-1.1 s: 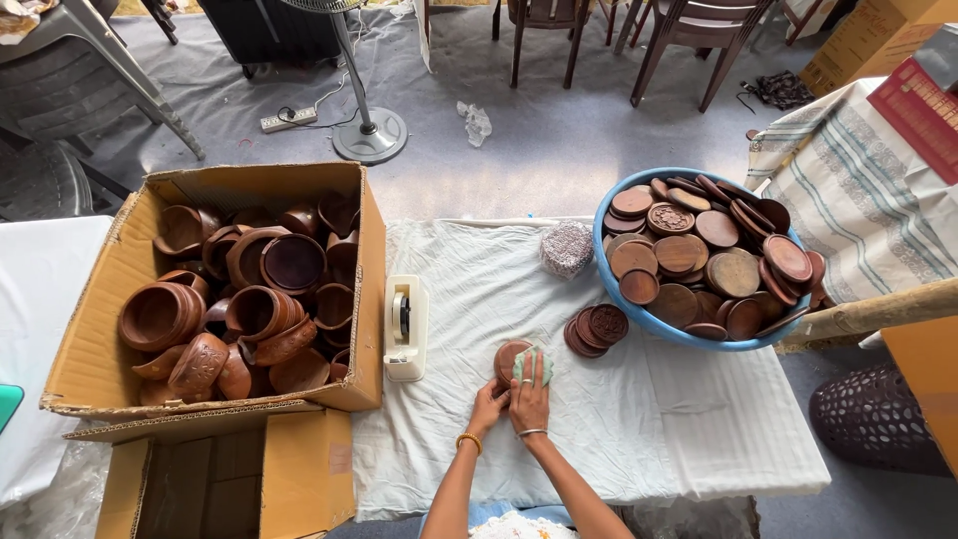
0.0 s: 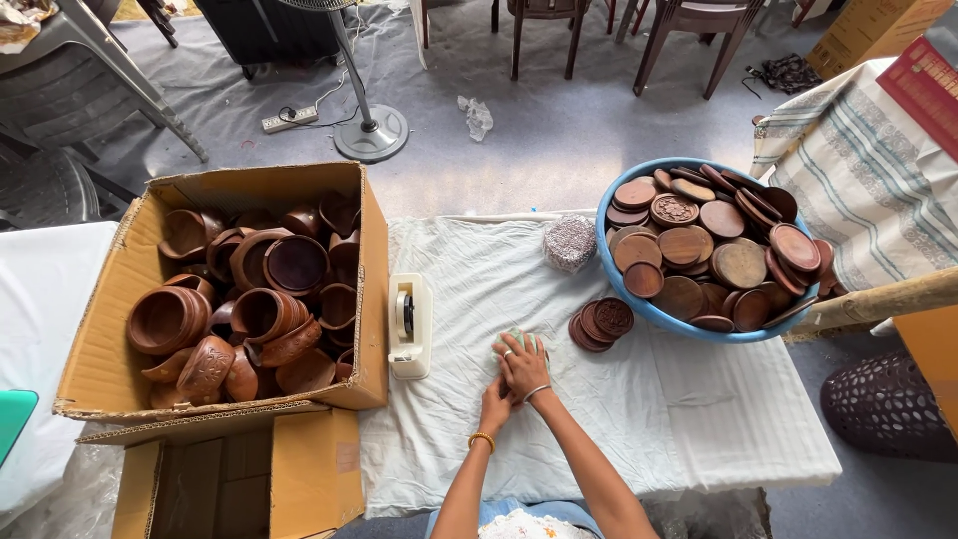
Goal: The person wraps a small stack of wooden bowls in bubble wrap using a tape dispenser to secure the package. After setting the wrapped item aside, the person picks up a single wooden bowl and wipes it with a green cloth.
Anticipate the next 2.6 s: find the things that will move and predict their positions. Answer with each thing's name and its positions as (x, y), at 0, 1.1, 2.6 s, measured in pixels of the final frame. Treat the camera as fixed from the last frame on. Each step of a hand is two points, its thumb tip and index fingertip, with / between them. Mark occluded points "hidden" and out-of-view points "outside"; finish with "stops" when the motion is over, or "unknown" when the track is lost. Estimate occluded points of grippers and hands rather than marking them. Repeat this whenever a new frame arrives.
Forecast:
right hand: (499, 357)/(495, 344) (520, 343)/(517, 329) (537, 332)/(532, 340)

